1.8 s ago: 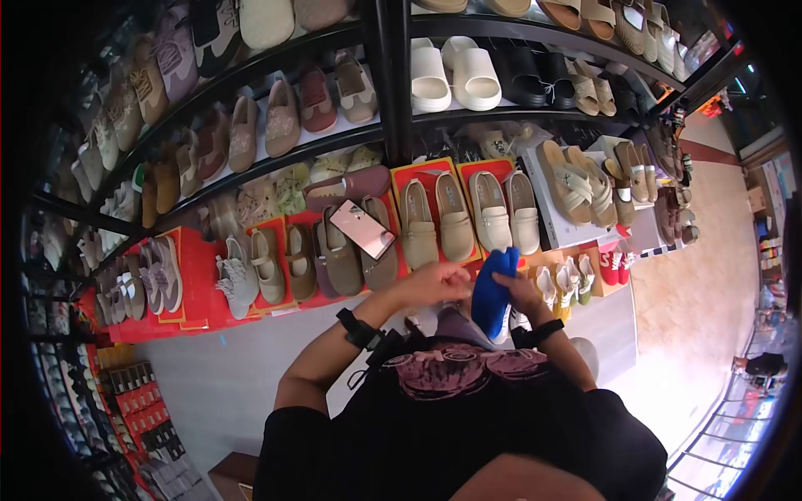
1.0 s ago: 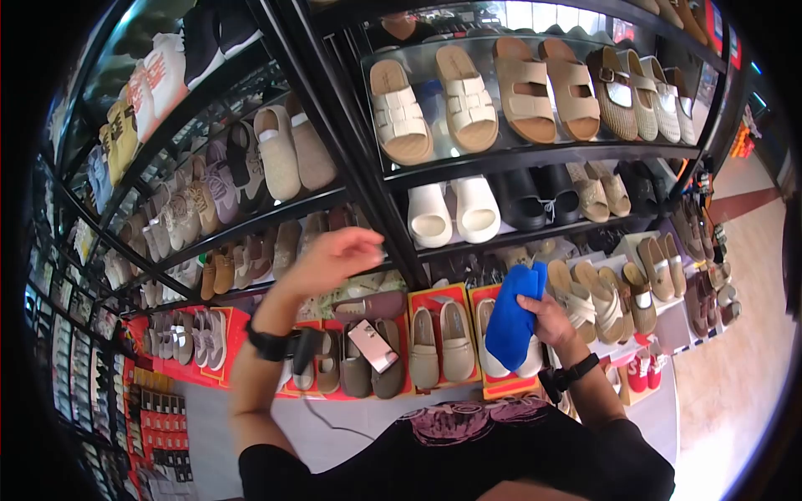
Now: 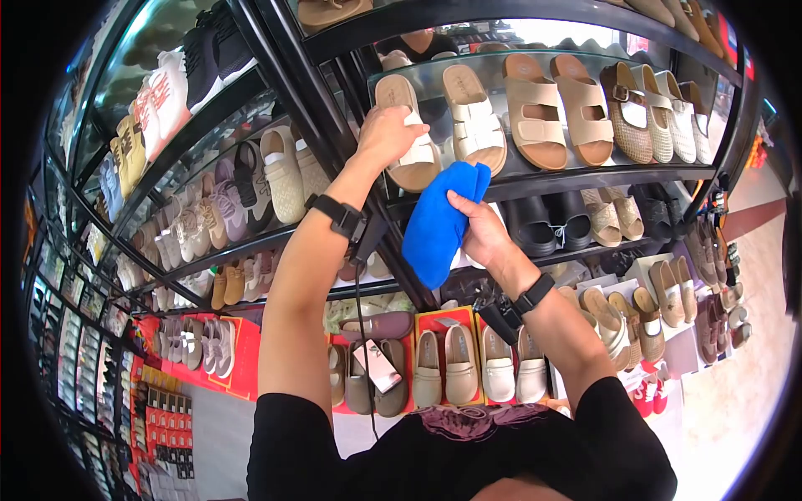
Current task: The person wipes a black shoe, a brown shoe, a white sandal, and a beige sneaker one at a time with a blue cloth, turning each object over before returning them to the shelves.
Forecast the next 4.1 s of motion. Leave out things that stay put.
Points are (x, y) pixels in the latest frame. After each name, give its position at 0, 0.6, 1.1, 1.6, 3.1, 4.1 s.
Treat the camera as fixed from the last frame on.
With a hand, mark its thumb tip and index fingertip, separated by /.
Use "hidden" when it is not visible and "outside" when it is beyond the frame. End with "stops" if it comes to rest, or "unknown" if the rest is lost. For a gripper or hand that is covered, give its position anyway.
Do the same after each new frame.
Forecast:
blue cloth: (441, 223) (503, 327) (455, 349) (492, 366) (427, 396) (461, 421)
white strappy sandal: (409, 135) (449, 338) (436, 378) (442, 362) (451, 347) (446, 335)
left hand: (426, 128)/(406, 126) (448, 349)/(445, 334) (437, 376)/(435, 365) (431, 352)/(439, 357) (397, 343)/(437, 345) (405, 339)/(424, 328)
right hand: (452, 194)/(444, 191) (506, 305)/(502, 295) (459, 359)/(459, 334) (488, 378)/(501, 352) (442, 409)/(433, 387) (467, 397)/(461, 392)

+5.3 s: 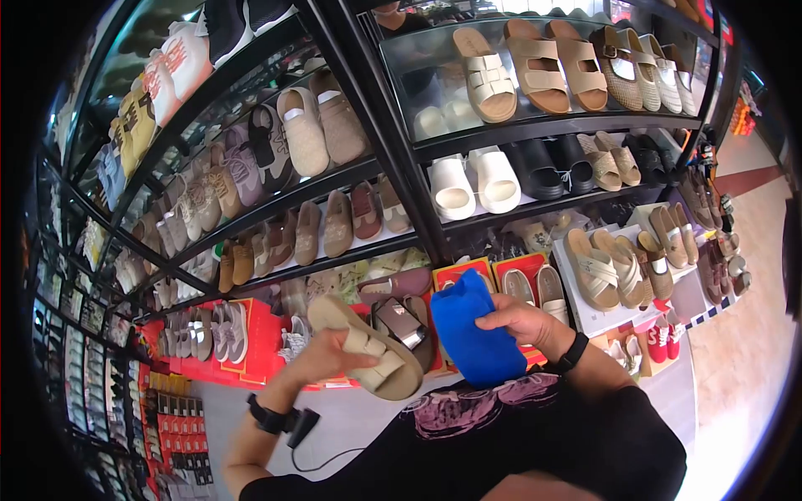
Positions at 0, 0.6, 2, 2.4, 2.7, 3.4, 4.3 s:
blue cloth: (474, 331) (497, 183) (504, 114) (561, 217) (550, 302) (474, 297) (460, 309)
white strappy sandal: (367, 348) (441, 93) (426, 87) stops
white strappy sandal: (485, 76) (485, 76) (480, 55) (515, 124) (495, 240) (452, 310) (459, 263)
left hand: (375, 359)/(377, 347) (457, 103)/(445, 87) (506, 60)/(486, 61) (543, 182)/(520, 169) (517, 288)/(510, 278) (470, 335)/(475, 324) (406, 256)/(458, 257)
right hand: (481, 315)/(455, 306) (502, 150)/(492, 144) (525, 86)/(509, 83) (579, 204)/(563, 186) (567, 290)/(554, 272) (494, 305)/(475, 284) (474, 319)/(455, 300)

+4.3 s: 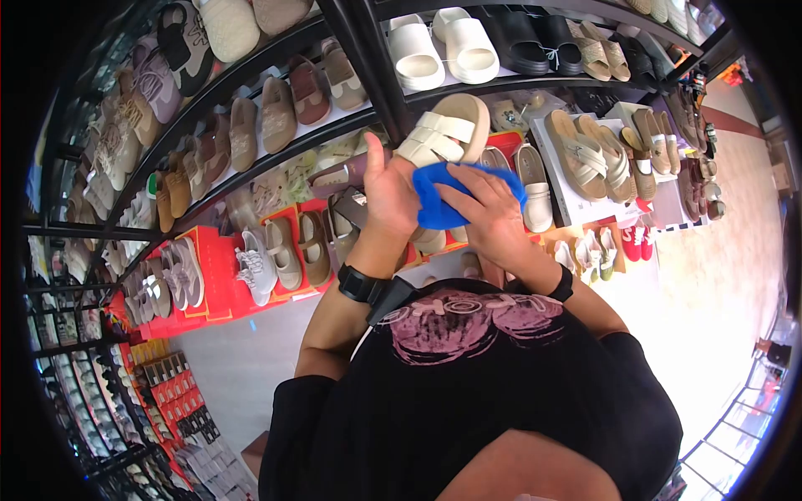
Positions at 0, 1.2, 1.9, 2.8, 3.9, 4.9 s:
blue cloth: (449, 195) (488, 224) (564, 186) outside (526, 197) (373, 339)
white strappy sandal: (442, 138) (429, 141) (429, 92) outside outside hidden
left hand: (372, 132)/(441, 130) (378, 142)/(412, 125) (454, 122)/(456, 104) outside (422, 194)/(415, 174) (328, 357)/(322, 349)
right hand: (466, 208)/(443, 185) (486, 197)/(479, 190) (578, 167)/(548, 138) outside (533, 173)/(516, 168) (367, 337)/(365, 323)

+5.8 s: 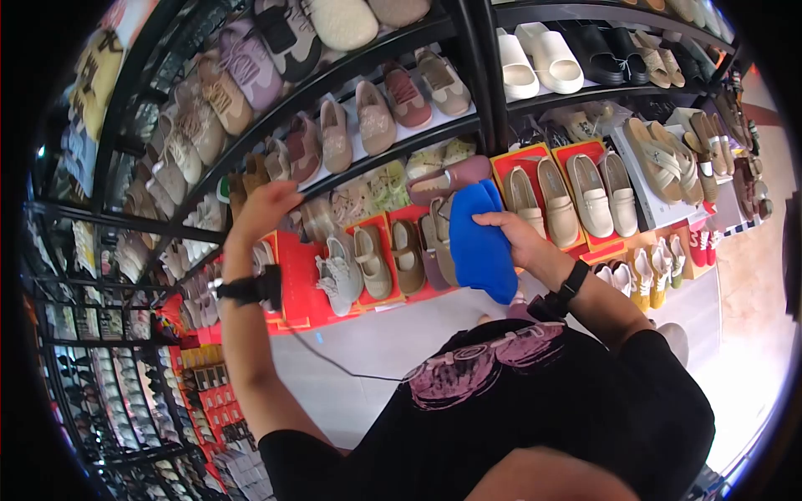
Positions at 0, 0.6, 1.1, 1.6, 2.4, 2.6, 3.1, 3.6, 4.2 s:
blue cloth: (481, 240) (460, 129) (463, 136) (481, 275) (393, 232) (404, 264) (449, 218) (406, 271) (412, 260)
beige sneaker: (442, 84) (442, 84) (440, 90) (426, 215) (433, 284) (441, 290) (408, 244) (399, 209) (357, 206)
left hand: (297, 200)/(292, 189) (438, 72)/(426, 57) (444, 77)/(431, 56) (426, 246)/(414, 205) (431, 311)/(422, 283) (431, 308)/(422, 277) (414, 250)/(407, 237) (357, 231)/(391, 216) (338, 229)/(351, 207)
right hand: (477, 218)/(464, 219) (455, 110)/(453, 107) (462, 117)/(459, 113) (477, 281)/(471, 254) (415, 246)/(402, 220) (427, 266)/(405, 251) (466, 240)/(457, 210) (431, 281)/(409, 260) (436, 268)/(414, 246)

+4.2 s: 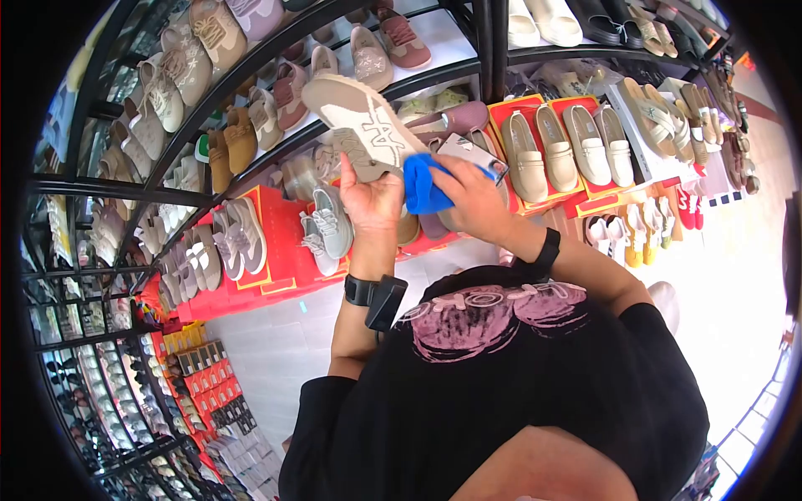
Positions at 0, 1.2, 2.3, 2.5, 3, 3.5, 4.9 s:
blue cloth: (426, 184) (487, 202) (465, 84) (460, 74) (454, 81) (433, 81) (470, 174)
beige sneaker: (363, 128) (432, 168) (440, 45) (444, 40) stops
reddish-brown sneaker: (402, 40) (402, 40) (402, 40) (402, 40) (402, 40) (407, 48) (428, 218)
left hand: (340, 155)/(356, 131) (398, 158)/(407, 153) (447, 23)/(437, 13) (448, 20)/(439, 16) (422, 10)/(410, 5) (416, 29)/(398, 25) (428, 243)/(420, 219)
right hand: (450, 194)/(430, 166) (479, 173)/(464, 153) (469, 67)/(464, 60) (465, 59)/(463, 54) (456, 64)/(454, 60) (435, 65)/(428, 62) (468, 176)/(457, 157)

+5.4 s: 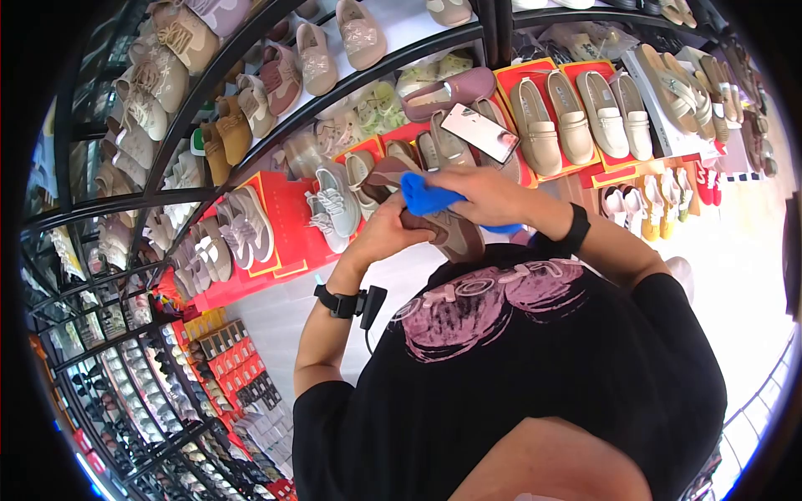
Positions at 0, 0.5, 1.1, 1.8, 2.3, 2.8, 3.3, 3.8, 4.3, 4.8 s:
blue cloth: (430, 197) (464, 153) (471, 146) (432, 201) (400, 161) (455, 211) (481, 181) (475, 177) (507, 136) (439, 68)
reddish-brown sneaker: (441, 223) (416, 186) (419, 196) (373, 146) (353, 129) (365, 138) (378, 166) (411, 170) (415, 100) (405, 6)
left hand: (432, 238)/(428, 208) (424, 188)/(403, 177) (397, 174)/(406, 165) (345, 159)/(362, 143) (337, 155)/(358, 134) (333, 155)/(353, 128) (346, 180)/(372, 152) (378, 175)/(391, 162) (407, 101)/(399, 95) (410, 8)/(401, 3)
right hand: (454, 202)/(431, 185) (484, 178)/(472, 144) (432, 173)/(410, 154) (459, 203)/(434, 189) (432, 172)/(410, 145) (447, 173)/(434, 174) (470, 153)/(461, 151) (461, 151)/(447, 140) (510, 113)/(486, 101) (437, 45)/(428, 42)

